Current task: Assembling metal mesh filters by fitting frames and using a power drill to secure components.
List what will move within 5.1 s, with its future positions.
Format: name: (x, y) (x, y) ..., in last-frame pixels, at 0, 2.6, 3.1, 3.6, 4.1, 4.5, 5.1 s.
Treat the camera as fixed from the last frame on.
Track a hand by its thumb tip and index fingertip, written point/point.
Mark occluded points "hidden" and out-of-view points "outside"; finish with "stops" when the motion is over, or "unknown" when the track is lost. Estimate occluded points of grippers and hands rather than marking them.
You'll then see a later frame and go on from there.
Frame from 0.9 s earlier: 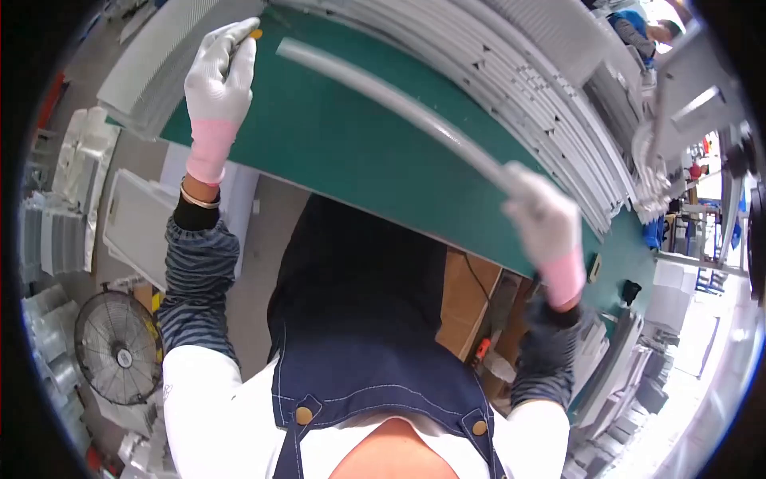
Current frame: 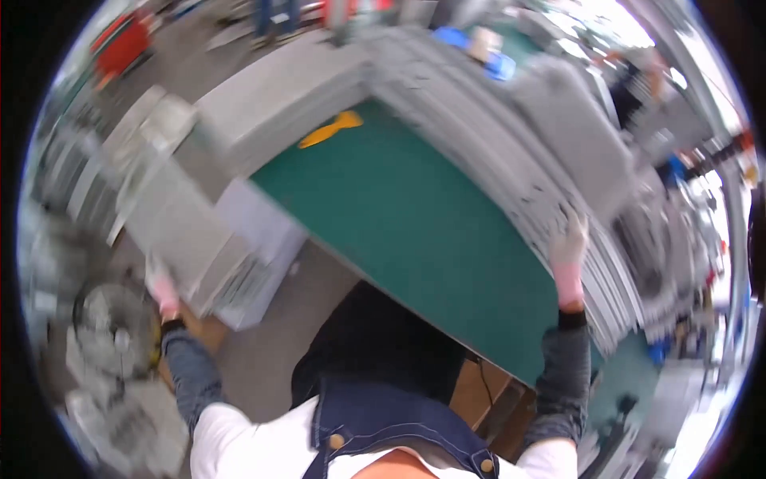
framed metal mesh filter: (180, 225) (202, 235) stops
notched metal mesh sheet: hidden (544, 259) (455, 282) (475, 286) (454, 281) (455, 285) (473, 289)
coarse shiny metal mesh sheet: hidden (720, 343) (617, 397) (474, 304) hidden hidden hidden
notched metal mesh sheet: hidden hidden hidden (564, 474) (564, 474) (561, 476) (612, 397)
left hand: (159, 271)/(153, 261) (599, 189)/(599, 201) (463, 182)/(474, 185) (492, 209)/(505, 200) (463, 182)/(478, 184) (467, 185)/(481, 184) (487, 180)/(499, 191)
right hand: (554, 222)/(564, 202) (723, 377)/(726, 372) (666, 424)/(684, 412) (509, 318)/(520, 293) (545, 372)/(554, 357) outside (634, 444)/(642, 434)

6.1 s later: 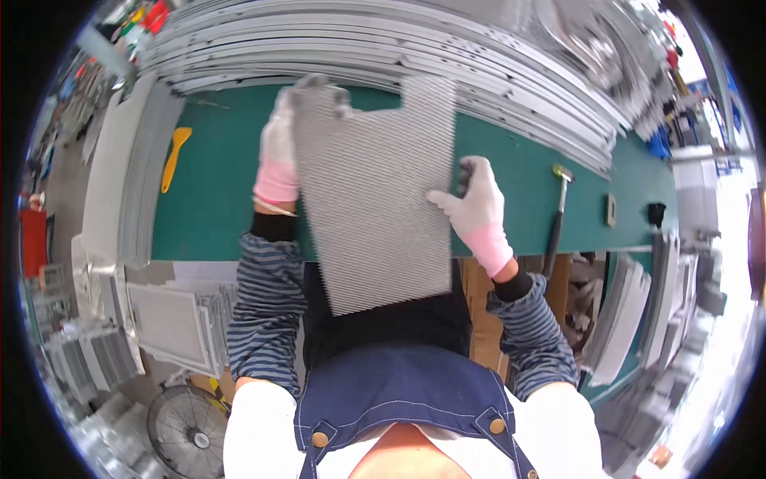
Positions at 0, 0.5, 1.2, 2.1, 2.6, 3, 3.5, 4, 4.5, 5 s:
notched metal mesh sheet: (377, 204) (389, 271) (426, 281) (399, 267) (394, 271) (394, 271) (402, 267) (403, 267) (389, 271) (381, 271)
gray plastic filter latch: hidden hidden hidden (506, 184) (411, 148) (407, 155) (406, 169) (413, 166) (427, 177) (410, 175)
left hand: (284, 90)/(322, 82) (302, 167)/(337, 154) (411, 221)/(413, 206) (413, 209)/(425, 171) (400, 213)/(435, 176) (404, 211)/(432, 185) (364, 171)/(375, 137) (379, 184)/(377, 180) (401, 176)/(401, 167) (386, 171)/(392, 163)
right hand: (441, 189)/(463, 165) (428, 337)/(429, 307) (527, 211)/(522, 197) (511, 192)/(513, 181) (419, 154)/(410, 136) (420, 153)/(406, 138) (418, 173)/(404, 161) (426, 170)/(411, 156) (436, 189)/(425, 182) (413, 203)/(407, 189)

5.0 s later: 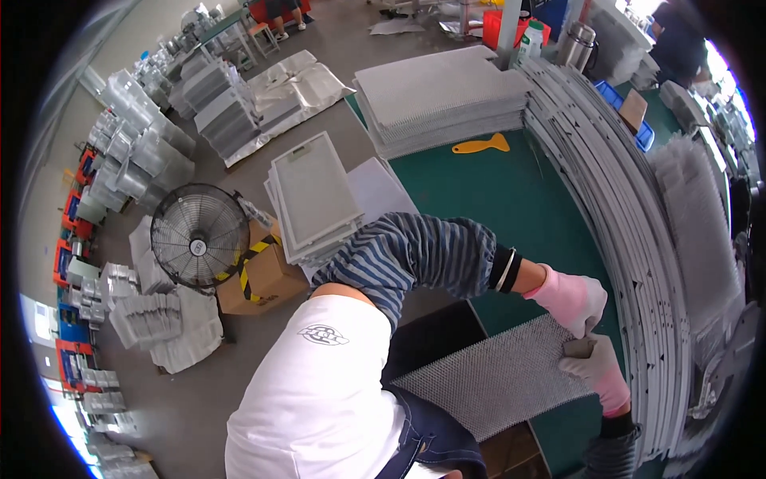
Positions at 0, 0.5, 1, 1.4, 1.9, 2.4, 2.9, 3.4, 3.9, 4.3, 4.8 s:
notched metal mesh sheet: (497, 374) (512, 378) (506, 371) (507, 383) (501, 376) (508, 375) (507, 380) (506, 378) (511, 380) (539, 385) (530, 386)
gray plastic filter latch: (578, 348) (564, 344) (563, 343) (562, 349) (565, 349) (563, 341) (560, 342) (565, 344) (570, 347) (602, 376) (591, 368)
small green-handled screwdriver: (535, 156) (535, 156) (535, 156) (535, 156) (535, 156) (568, 222) (559, 214) (550, 206) (539, 197) (529, 184) (529, 184)
left hand: (576, 332)/(580, 332) (570, 331)/(573, 331) (557, 315)/(561, 311) (563, 370)/(564, 359) (593, 240)/(603, 232) (557, 223)/(562, 224) (535, 345)/(555, 357) (528, 339)/(550, 345) (532, 235)/(553, 208) (592, 317)/(599, 317) (582, 329)/(593, 324)
right hand: (561, 364)/(566, 353) (553, 365)/(556, 359) (568, 372)/(576, 358) (572, 378)/(575, 377) (566, 386)/(598, 350) (542, 371)/(581, 337) (540, 370)/(579, 338) unknown

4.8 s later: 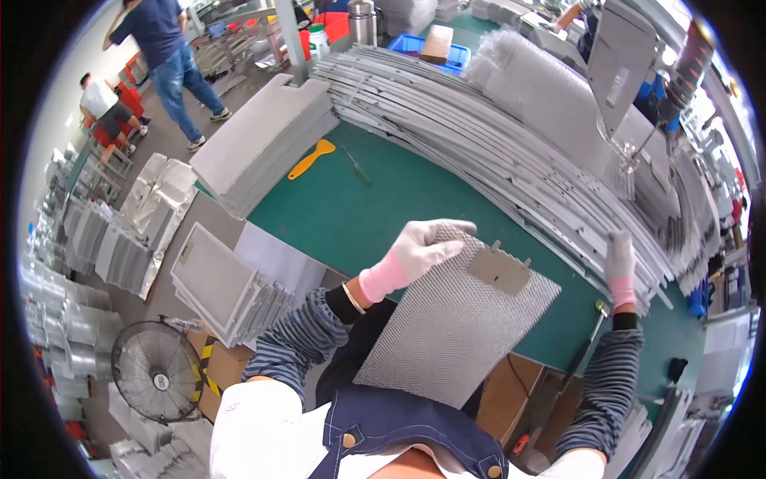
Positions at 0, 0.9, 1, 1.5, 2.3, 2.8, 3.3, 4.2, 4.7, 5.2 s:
notched metal mesh sheet: (455, 321) (476, 346) (481, 347) (456, 336) (483, 355) (477, 359) (480, 348) (327, 40) (426, 249) (426, 369)
gray plastic filter latch: (499, 271) (518, 307) (517, 302) (511, 299) (502, 319) (535, 325) (557, 308) outside (312, 213) (340, 326)
long aluminum frame strip: (503, 192) (441, 246) (442, 245) (419, 225) (445, 259) (442, 214) (422, 311) (244, 136) (387, 316) (392, 405)
left hand: (462, 248)/(473, 237) (467, 280)/(486, 243) (468, 276)/(485, 238) (453, 269)/(476, 247) (440, 264)/(448, 244) (468, 283)/(468, 264) (506, 281)/(485, 275) (227, 90)/(265, 74) (418, 322)/(420, 329) (422, 327)/(420, 308)
right hand: (610, 246)/(610, 238) (607, 314)/(602, 311) (590, 300)/(580, 293) (565, 295)/(551, 282) (566, 347)/(563, 339) (537, 303)/(538, 293) (560, 289)/(566, 297) (429, 15)/(437, 27) (561, 269)/(557, 266) (502, 357)/(500, 347)

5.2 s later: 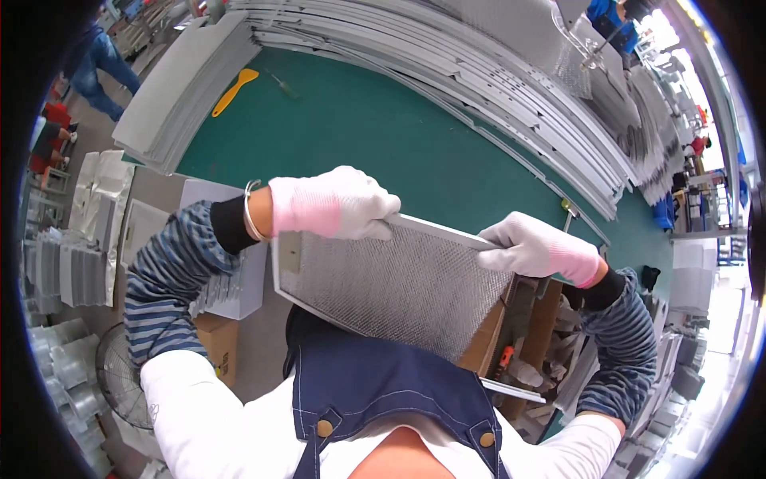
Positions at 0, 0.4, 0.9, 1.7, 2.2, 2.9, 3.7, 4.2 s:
notched metal mesh sheet: (395, 285) (384, 292) (393, 287) (411, 259) (489, 134) (436, 291) (414, 276) (431, 220)
gray plastic filter latch: (290, 253) (286, 261) (311, 231) (344, 194) (404, 237) (507, 316) (522, 256) (527, 222)
long aluminum frame strip: (365, 334) (365, 332) (383, 333) (381, 322) (289, 146) (429, 233) (362, 206) (411, 132)
left hand: (382, 237)/(376, 216) (457, 264)/(437, 250) (468, 255)/(450, 251) (359, 225)/(356, 205) (405, 87)/(395, 68) (371, 236)/(360, 227) (340, 211)/(341, 186) (340, 122)/(354, 108)
right hand: (479, 261)/(474, 251) (481, 284)/(472, 272) (489, 270)/(472, 245) (500, 274)/(505, 272) (431, 288)/(444, 243) (464, 255)/(478, 250) (377, 247)/(378, 220) (490, 262)/(484, 241)

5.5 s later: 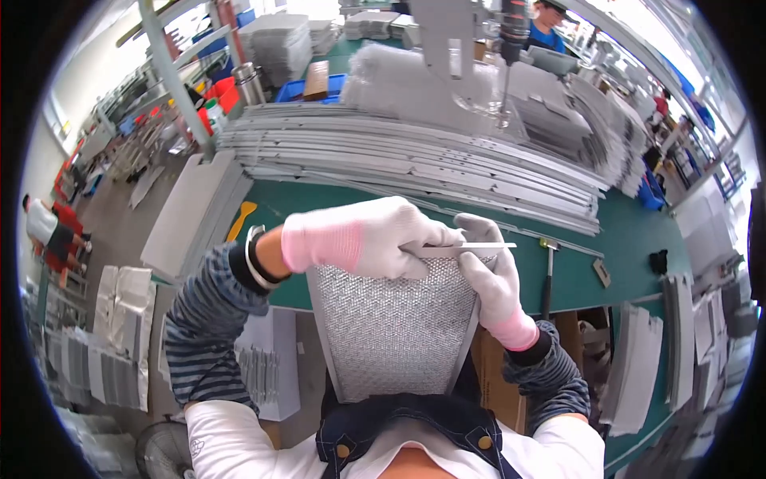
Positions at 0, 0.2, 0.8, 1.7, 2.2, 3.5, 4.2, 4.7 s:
notched metal mesh sheet: (393, 321) (397, 326) (426, 330) (390, 201) (340, 208) (351, 203) (358, 234) (348, 201)
gray plastic filter latch: hidden hidden hidden (285, 203) (292, 192) (316, 181) (318, 183) (301, 178)
long aluminum frame strip: (443, 250) (431, 249) (487, 275) (386, 159) (332, 186) (348, 193) (327, 235) (344, 185)
small mallet with black handle: (547, 280) (547, 280) (547, 280) (516, 258) (497, 246) (500, 242) (533, 254) (533, 254)
orange and black power drill with screw feeder: (515, 24) (515, 24) (515, 24) (515, 24) (515, 24) hidden hidden (526, 68)
left hand: (419, 281)/(463, 241) (407, 275)/(409, 261) (467, 292)/(456, 282) (251, 203)/(260, 196) (456, 261)/(446, 224) (440, 250)/(425, 238) (431, 309)/(401, 278) (446, 248)/(438, 224)
right hand: (450, 263)/(448, 230) (448, 276)/(484, 225) (503, 285)/(530, 253) (532, 199)/(526, 199) (498, 247)/(494, 239) (494, 251)/(487, 238) (540, 118)/(535, 103) outside

